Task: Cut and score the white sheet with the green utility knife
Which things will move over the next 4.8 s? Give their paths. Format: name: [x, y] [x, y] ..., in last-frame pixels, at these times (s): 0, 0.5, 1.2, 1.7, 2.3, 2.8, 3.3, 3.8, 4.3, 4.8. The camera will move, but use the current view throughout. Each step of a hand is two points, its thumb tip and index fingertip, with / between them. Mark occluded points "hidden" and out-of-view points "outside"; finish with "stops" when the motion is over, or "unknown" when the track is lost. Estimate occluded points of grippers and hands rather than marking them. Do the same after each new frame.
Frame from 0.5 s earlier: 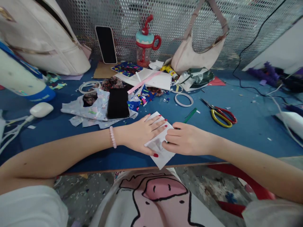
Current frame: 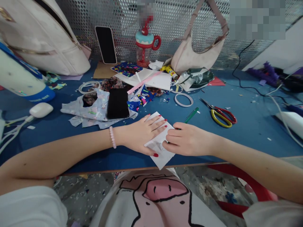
green utility knife: [185, 123] [185, 123] [185, 125] [187, 124] [194, 121] [199, 121] [206, 122] [213, 126] [192, 124] [187, 125]
right hand: [166, 142]/[169, 145] [166, 143]/[168, 145] [166, 145]/[167, 146] [167, 143]/[167, 144] [171, 139]/[171, 141] [175, 139]/[175, 141] [180, 139]/[177, 141] [184, 138]/[181, 140] [169, 142]/[169, 144] [166, 147]/[167, 147]

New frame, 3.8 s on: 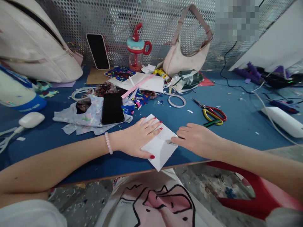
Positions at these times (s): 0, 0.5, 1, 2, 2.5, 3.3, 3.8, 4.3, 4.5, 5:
green utility knife: [205, 125] [185, 125] [180, 126] [180, 124] [182, 121] [191, 120] [194, 120] [196, 120] [197, 121] [185, 138]
right hand: [179, 139]/[176, 141] [164, 143]/[164, 146] [162, 149]/[163, 149] [162, 147]/[164, 147] [164, 142]/[167, 146] [171, 139]/[171, 144] [172, 139]/[173, 144] [175, 139]/[174, 143] [176, 138]/[173, 143] [184, 137]/[179, 138]

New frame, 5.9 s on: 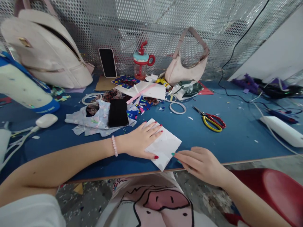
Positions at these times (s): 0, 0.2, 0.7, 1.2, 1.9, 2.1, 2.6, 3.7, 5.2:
white paper sheet: [161, 144] [161, 142] [161, 141] [162, 136] [167, 126] [168, 126] [168, 126] [169, 128] [169, 131]
green utility knife: [206, 152] [211, 155] [205, 149] [191, 154] [195, 145] [197, 145] [198, 146] [199, 145] [203, 147]
left hand: [156, 159]/[162, 133] [158, 158]/[161, 131] [158, 163]/[161, 129] [161, 158]/[162, 125] [161, 145]/[165, 127] [162, 145]/[165, 129] [162, 146]/[165, 134] [163, 148]/[166, 140] [164, 151]/[166, 133]
right hand: [183, 161]/[173, 157] [180, 160]/[171, 151] [173, 162]/[166, 155] [183, 147]/[183, 150] [187, 139]/[183, 139] [188, 139]/[184, 139] [189, 139]/[186, 140] [193, 140]/[192, 148] [196, 144]/[194, 150]

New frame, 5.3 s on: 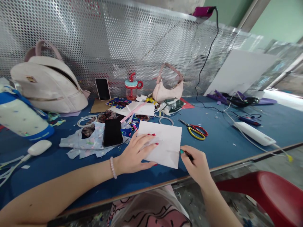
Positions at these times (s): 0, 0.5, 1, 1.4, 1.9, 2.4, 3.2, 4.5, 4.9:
white paper sheet: [159, 144] [162, 149] [158, 153] [157, 153] [158, 153] [158, 153] [157, 152] [158, 153] [155, 158]
green utility knife: [189, 155] [193, 155] [184, 152] [171, 161] [194, 155] [190, 156] [187, 153] [224, 167] [209, 171]
left hand: [156, 162]/[157, 145] [154, 167]/[158, 146] [151, 167]/[154, 148] [155, 169]/[154, 150] [155, 172]/[153, 154] [155, 172]/[154, 148] [155, 172]/[153, 147] [156, 171]/[153, 147] [153, 177]/[158, 155]
right hand: [183, 153]/[179, 155] [186, 149]/[193, 160] [182, 151]/[179, 151] [171, 160]/[171, 163] [171, 160]/[171, 165] [166, 157]/[166, 163] [163, 158]/[164, 163] [203, 155]/[200, 148] [179, 151]/[181, 156]

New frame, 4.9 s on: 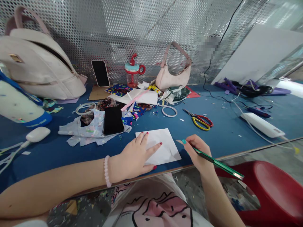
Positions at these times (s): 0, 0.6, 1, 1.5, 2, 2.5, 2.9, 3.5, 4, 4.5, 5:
white paper sheet: [157, 147] [158, 150] [156, 161] stops
green utility knife: [214, 162] [195, 157] [194, 155] [193, 156] [193, 156] [192, 154] [192, 155] [192, 158] [193, 160] [195, 162] [200, 162]
left hand: [155, 165]/[160, 144] [159, 156]/[163, 138] [159, 155]/[162, 138] stops
right hand: [183, 141]/[185, 146] [172, 141]/[176, 145] [169, 141]/[173, 146] [169, 142]/[174, 148] [169, 141]/[174, 148] [168, 142]/[173, 148] [168, 141]/[176, 148] [168, 142]/[176, 150] [168, 143]/[176, 152] [170, 145]/[178, 153] [173, 147]/[180, 154]

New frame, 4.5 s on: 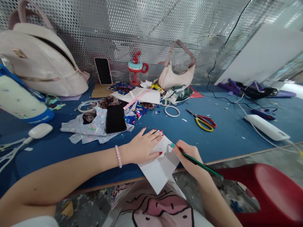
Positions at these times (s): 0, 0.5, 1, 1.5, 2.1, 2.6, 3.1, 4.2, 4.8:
green utility knife: [199, 164] [204, 164] [207, 164] [208, 163] [200, 155] [197, 155] [195, 155] [202, 165] [204, 173]
right hand: [173, 146]/[181, 154] [176, 147]/[183, 156] [178, 148]/[187, 157] [179, 148]/[188, 157] [175, 141]/[182, 148] [173, 142]/[180, 149] [171, 141]/[180, 149] [177, 150]/[183, 158] [177, 153]/[179, 161]

